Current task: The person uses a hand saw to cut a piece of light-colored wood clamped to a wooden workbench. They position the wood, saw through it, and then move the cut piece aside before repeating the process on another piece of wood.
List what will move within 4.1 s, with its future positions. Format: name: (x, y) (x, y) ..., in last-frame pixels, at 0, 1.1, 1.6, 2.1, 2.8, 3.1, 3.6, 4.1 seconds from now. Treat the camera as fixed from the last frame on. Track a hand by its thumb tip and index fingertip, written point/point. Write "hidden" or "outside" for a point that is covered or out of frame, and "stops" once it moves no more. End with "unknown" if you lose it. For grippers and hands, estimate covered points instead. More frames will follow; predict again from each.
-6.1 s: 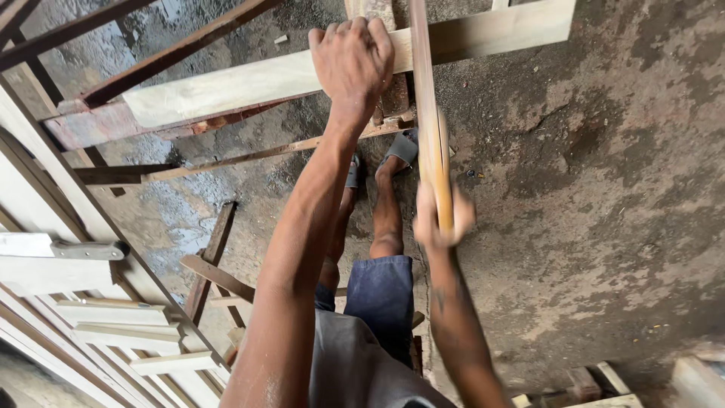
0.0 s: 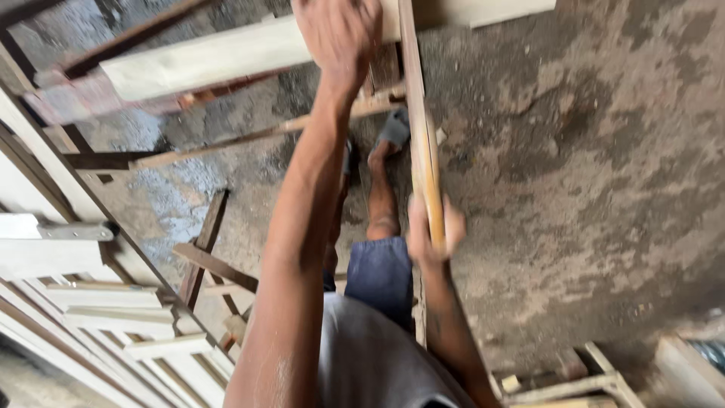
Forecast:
hand saw with wooden handle: (417, 113) (420, 141) (426, 136) (422, 108) (425, 122) (437, 177) (440, 193) (430, 154)
right hand: (417, 219)/(428, 215) (423, 253)/(429, 245) (434, 239)/(437, 234) (429, 207)/(428, 202) (437, 240)/(436, 237) (451, 277)/(460, 269) (455, 296)/(458, 296) (440, 263)/(441, 256)

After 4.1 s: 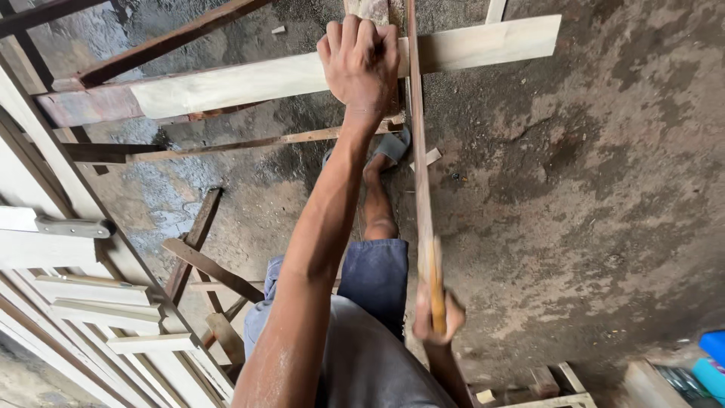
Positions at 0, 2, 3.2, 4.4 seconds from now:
hand saw with wooden handle: (423, 181) (424, 131) (445, 132) (426, 157)
right hand: (424, 285)/(426, 278) (420, 240)/(429, 233) (448, 228)/(446, 230) (427, 266)/(427, 263)

